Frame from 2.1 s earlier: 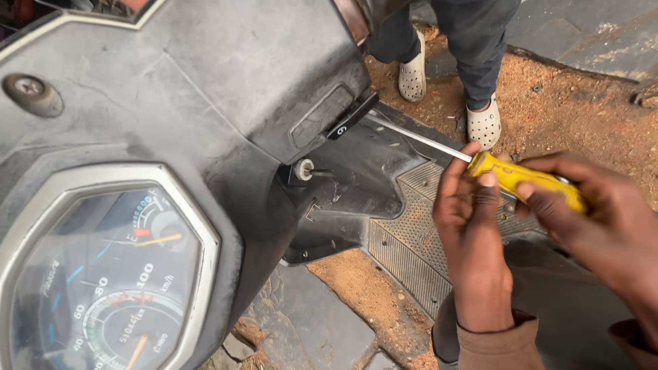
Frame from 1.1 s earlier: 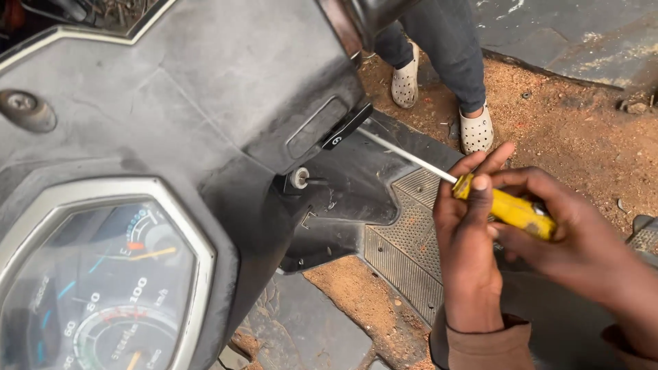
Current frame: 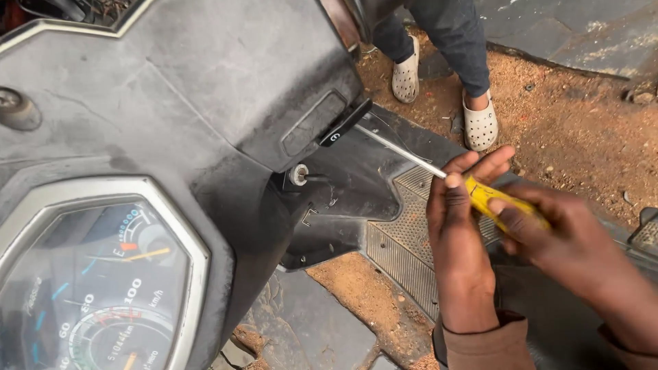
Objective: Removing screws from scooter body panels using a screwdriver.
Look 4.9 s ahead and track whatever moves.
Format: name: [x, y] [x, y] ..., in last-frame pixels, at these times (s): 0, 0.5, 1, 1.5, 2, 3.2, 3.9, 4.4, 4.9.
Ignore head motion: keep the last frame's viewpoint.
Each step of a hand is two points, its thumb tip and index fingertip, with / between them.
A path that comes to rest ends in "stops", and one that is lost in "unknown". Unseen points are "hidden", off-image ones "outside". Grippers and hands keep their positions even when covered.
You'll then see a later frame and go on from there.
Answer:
yellow-handled screwdriver: [471, 187] [470, 186] [475, 194] [468, 204] [454, 187] [447, 200] [453, 191] [463, 184] [455, 181]
left hand: [453, 171]/[478, 160] [450, 180]/[477, 161] [451, 180]/[473, 163] [451, 187]/[473, 171] [462, 178]/[469, 161] [433, 177]/[437, 152] [431, 172]/[442, 148] [456, 176]/[457, 156] [454, 182]/[451, 164]
right hand: [503, 214]/[496, 208] [483, 216]/[494, 186] [478, 220]/[487, 191] [507, 213]/[499, 226] [509, 201]/[484, 226] [451, 236]/[455, 210] [486, 206]/[466, 215] [486, 202]/[476, 211] [478, 215]/[487, 195]

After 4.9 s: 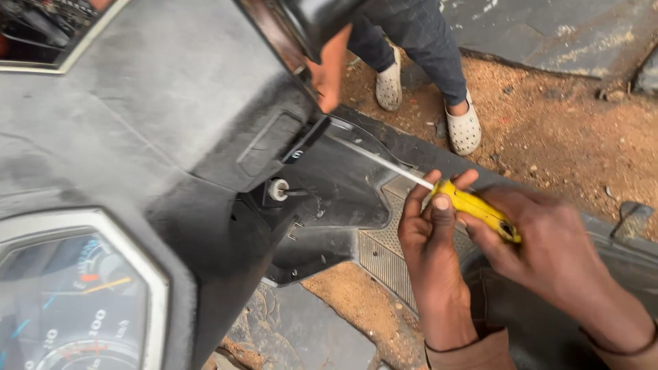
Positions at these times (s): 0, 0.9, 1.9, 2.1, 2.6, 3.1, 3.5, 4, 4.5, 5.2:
yellow-handled screwdriver: [444, 191] [439, 197] [444, 196] [444, 197] [438, 203] [456, 190] [454, 189] [460, 174] [463, 193] [446, 200]
left hand: [442, 193]/[440, 175] [433, 198]/[429, 172] [432, 195]/[422, 172] [433, 200]/[424, 173] [428, 203]/[433, 182] [443, 195]/[449, 175] [457, 202]/[444, 175] [460, 187]/[452, 171] [449, 195]/[452, 179] [446, 200]/[441, 180]
right hand: [469, 226]/[477, 204] [461, 232]/[454, 218] [475, 213]/[462, 210] [474, 215]/[460, 225] [457, 226]/[450, 224] [478, 210]/[468, 207] [483, 222]/[478, 200] [510, 203]/[508, 201] [536, 236]/[530, 238] [530, 223]/[511, 235]

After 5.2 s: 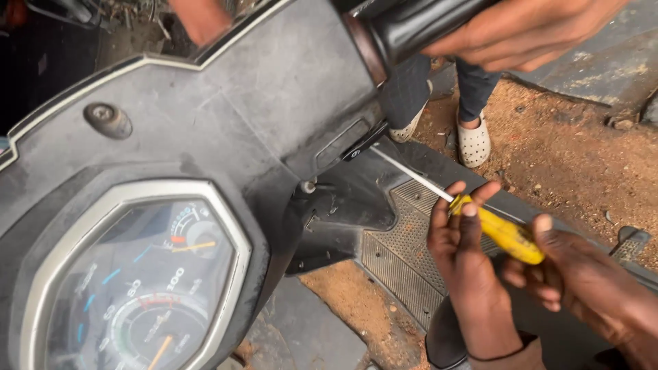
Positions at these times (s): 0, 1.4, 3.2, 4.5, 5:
yellow-handled screwdriver: [461, 205] [460, 198] [469, 203] [478, 198] [469, 216]
left hand: [467, 201]/[461, 183] [472, 193]/[461, 181] [471, 188]/[459, 169] [475, 191]/[454, 163] [462, 194]/[441, 171]
right hand: [537, 233]/[517, 244] [539, 228]/[523, 226] [487, 234]/[493, 209] [492, 233]/[503, 208] [479, 233]/[476, 216]

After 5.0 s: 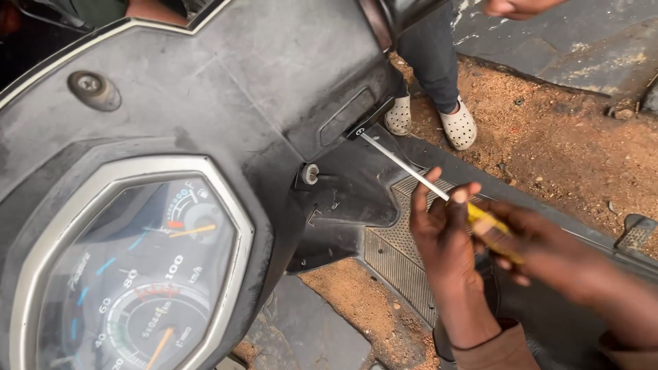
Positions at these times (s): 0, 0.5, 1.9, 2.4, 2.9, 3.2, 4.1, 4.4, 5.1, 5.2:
yellow-handled screwdriver: [469, 210] [466, 200] [463, 202] [467, 204] [457, 206] [493, 211] [413, 177] [446, 173] [430, 202] [418, 207]
left hand: [461, 188]/[440, 166] [467, 189]/[446, 162] [456, 190]/[437, 165] [459, 192]/[433, 166] [457, 191]/[430, 169] [432, 177]/[421, 167] [315, 119]/[312, 113] [344, 122]/[330, 114] [366, 128]/[353, 118] [365, 126]/[354, 116]
right hand: [480, 227]/[476, 210] [496, 207]/[481, 229] [493, 215]/[477, 230] [484, 214]/[476, 222] [470, 234]/[479, 198] [509, 226]/[496, 208] [422, 191]/[407, 167] [457, 190]/[442, 171] [439, 208]/[429, 196] [426, 215]/[415, 207]

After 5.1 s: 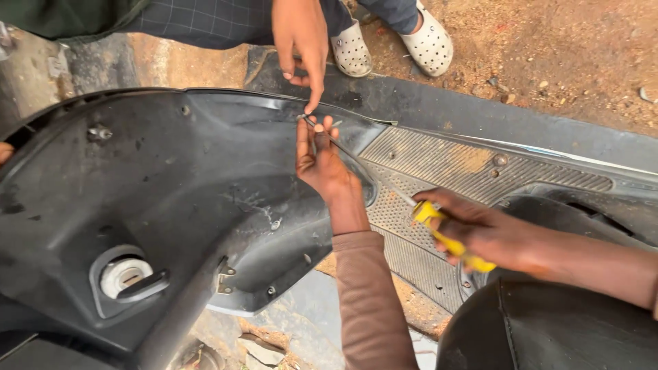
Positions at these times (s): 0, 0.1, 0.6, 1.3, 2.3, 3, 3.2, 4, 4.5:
yellow-handled screwdriver: [416, 207] [403, 216] [365, 227] [351, 222] [347, 220] stops
left hand: [320, 125]/[304, 115] [319, 124]/[303, 113] [324, 124]/[313, 108] [324, 116]/[313, 98] [329, 115]/[318, 94] stops
right hand: [426, 222]/[413, 200] [411, 234]/[398, 218] [375, 267]/[373, 243] [350, 258]/[362, 223] [340, 247]/[342, 219] stops

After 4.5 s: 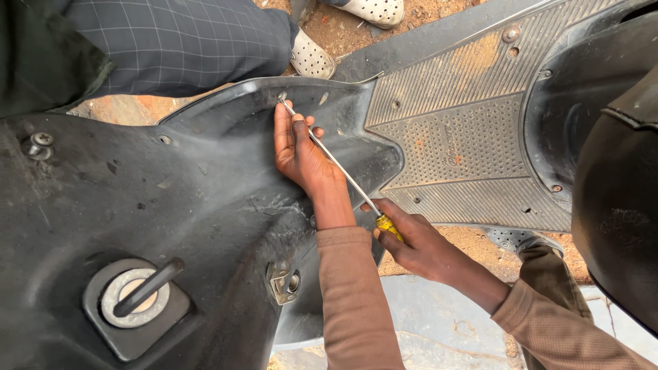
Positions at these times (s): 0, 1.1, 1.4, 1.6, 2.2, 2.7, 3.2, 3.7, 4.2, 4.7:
yellow-handled screwdriver: [370, 203] [369, 199] [373, 198] [367, 203] [369, 208] [368, 207] [365, 197] [363, 191] [364, 189] [364, 198]
left hand: [299, 116]/[281, 100] [336, 147]/[335, 138] [381, 202]/[389, 198] [372, 199]/[383, 203] [371, 209]/[399, 214] [369, 210]/[393, 231] [368, 196]/[386, 210] [360, 189]/[383, 208] [353, 181]/[380, 200] [354, 188]/[379, 196]
right hand: [378, 238]/[362, 208] [368, 225]/[370, 217] [373, 236]/[368, 214] [374, 240]/[364, 216] [392, 247]/[396, 228] [400, 240]/[396, 261] [392, 242]/[389, 225] [392, 239]/[385, 248] [388, 234]/[396, 224] [399, 228]/[384, 233]

